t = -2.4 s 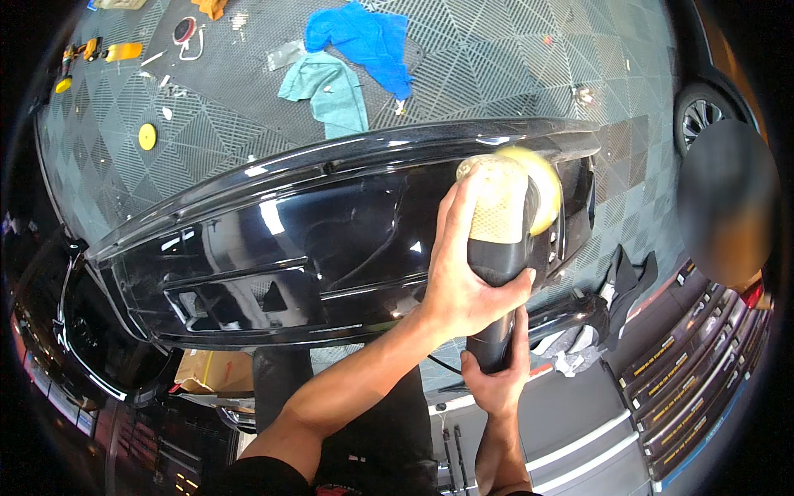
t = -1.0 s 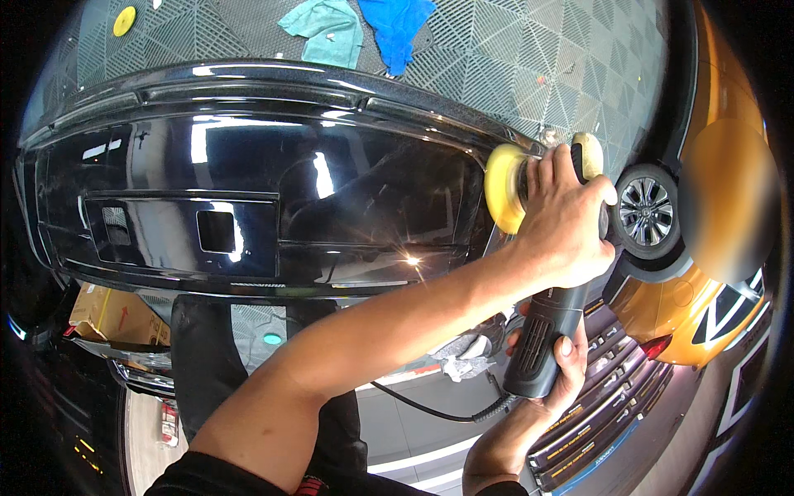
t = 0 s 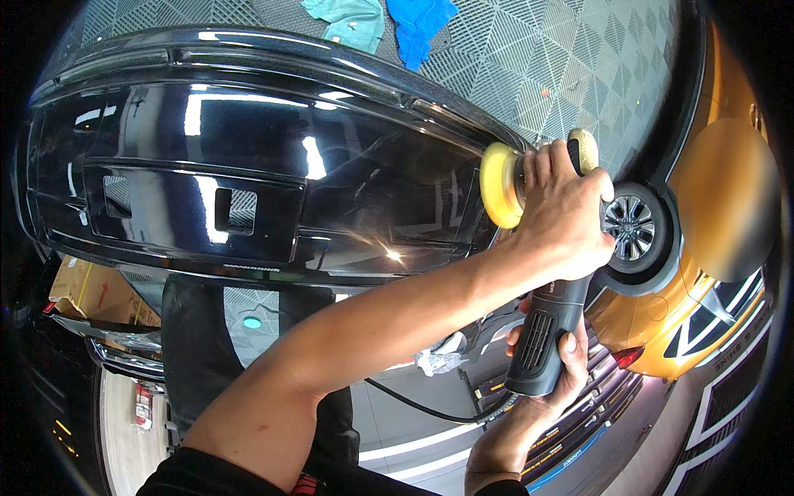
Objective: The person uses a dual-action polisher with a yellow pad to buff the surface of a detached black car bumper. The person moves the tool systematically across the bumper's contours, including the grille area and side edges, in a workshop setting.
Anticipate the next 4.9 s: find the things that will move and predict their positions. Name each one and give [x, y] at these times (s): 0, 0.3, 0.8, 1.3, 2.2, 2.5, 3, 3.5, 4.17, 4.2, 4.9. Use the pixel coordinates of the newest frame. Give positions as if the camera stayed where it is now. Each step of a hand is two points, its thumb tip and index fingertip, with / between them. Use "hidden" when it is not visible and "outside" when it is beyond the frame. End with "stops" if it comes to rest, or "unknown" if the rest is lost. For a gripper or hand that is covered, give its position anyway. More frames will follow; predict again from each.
black polisher with yellow pad: [558, 252] [537, 243] [509, 243] [535, 271] [299, 123] [62, 112] [481, 164] [557, 224] [204, 118] [175, 112] [521, 213]
left hand: [597, 232]/[602, 189] [582, 217]/[588, 166] [555, 213]/[569, 160] [571, 266]/[592, 222] [353, 157]/[353, 29] unknown
right hand: [571, 335]/[551, 287] [558, 344]/[527, 287] [510, 371]/[507, 280] [514, 360]/[518, 301] [207, 324]/[324, 205] [76, 289]/[124, 143] [404, 300]/[470, 202] [533, 278]/[541, 238] [188, 294]/[270, 175] [170, 291]/[245, 168] [453, 276]/[485, 231]

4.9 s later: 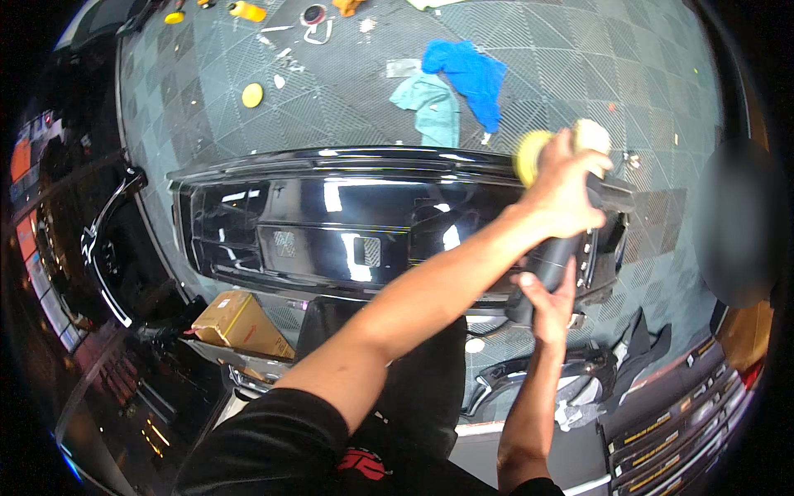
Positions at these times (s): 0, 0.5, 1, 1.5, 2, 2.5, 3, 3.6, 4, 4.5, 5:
black polisher with yellow pad: [561, 217] [401, 195] [217, 182] [318, 196] [355, 203] [208, 195] [168, 195] [193, 198] [202, 196] [166, 199] [185, 195]
left hand: [591, 215]/[602, 162] [429, 192]/[423, 128] [223, 178]/[210, 142] [336, 194]/[319, 134] [377, 193]/[368, 133] [210, 188]/[196, 151] [168, 187]/[162, 165] [194, 193]/[179, 162] [200, 193]/[188, 156] [165, 192]/[157, 173] [185, 192]/[171, 165]
right hand: [516, 276]/[546, 241] [359, 277]/[415, 226] [217, 255]/[250, 200] [294, 274]/[344, 222] [326, 274]/[367, 233] [203, 258]/[237, 214] [170, 247]/[190, 201] [192, 259]/[216, 220] [203, 257]/[221, 229] [170, 249]/[190, 209] [189, 255]/[213, 213]

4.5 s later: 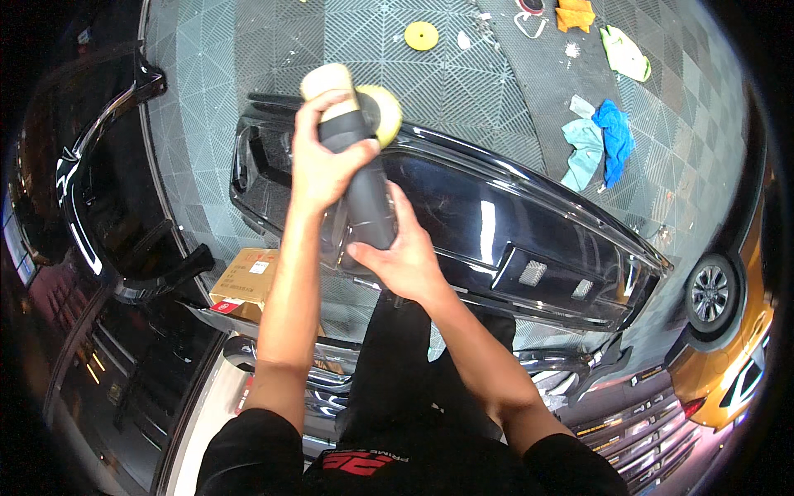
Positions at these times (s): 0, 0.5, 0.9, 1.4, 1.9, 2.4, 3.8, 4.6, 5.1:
black polisher with yellow pad: [355, 155] [441, 178] [550, 233] [610, 268] [590, 259] [423, 187] [339, 163] [234, 124] [256, 129]
left hand: [374, 147]/[344, 99] [465, 182]/[445, 120] [576, 237]/[590, 187] [631, 271]/[651, 239] [614, 263]/[635, 223] [452, 181]/[448, 118] [363, 143]/[351, 84] [238, 108]/[236, 82] [261, 117]/[255, 84]
right hand: [352, 250]/[390, 186] [418, 274]/[459, 214] [508, 295]/[525, 263] [574, 306]/[583, 283] [550, 301]/[562, 275] [391, 260]/[420, 229] [314, 234]/[352, 194] [219, 172]/[252, 140] [238, 191]/[283, 158]

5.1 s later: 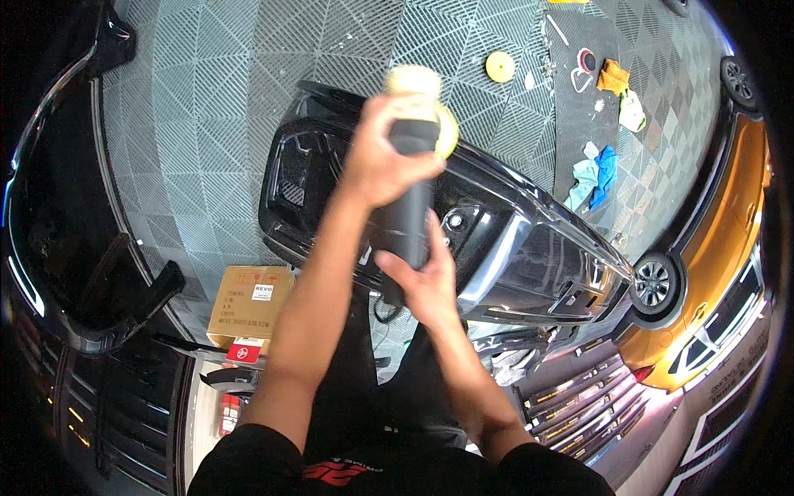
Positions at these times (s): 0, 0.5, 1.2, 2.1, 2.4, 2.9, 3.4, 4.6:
black polisher with yellow pad: [409, 171] [464, 207] [301, 144] [318, 146] [309, 136] [343, 156] [318, 154] [330, 167]
left hand: [437, 163]/[425, 105] [496, 190]/[493, 132] [323, 88]/[320, 59] [338, 83]/[335, 57] [329, 69]/[328, 49] [367, 88]/[362, 60] [324, 92]/[319, 62] [333, 92]/[326, 58]
right hand: [377, 256]/[421, 209] [426, 290]/[462, 235] [277, 190]/[318, 146] [297, 185]/[331, 143] [292, 153]/[303, 124] [327, 194]/[343, 159] [304, 213]/[340, 155] [323, 225]/[352, 162]

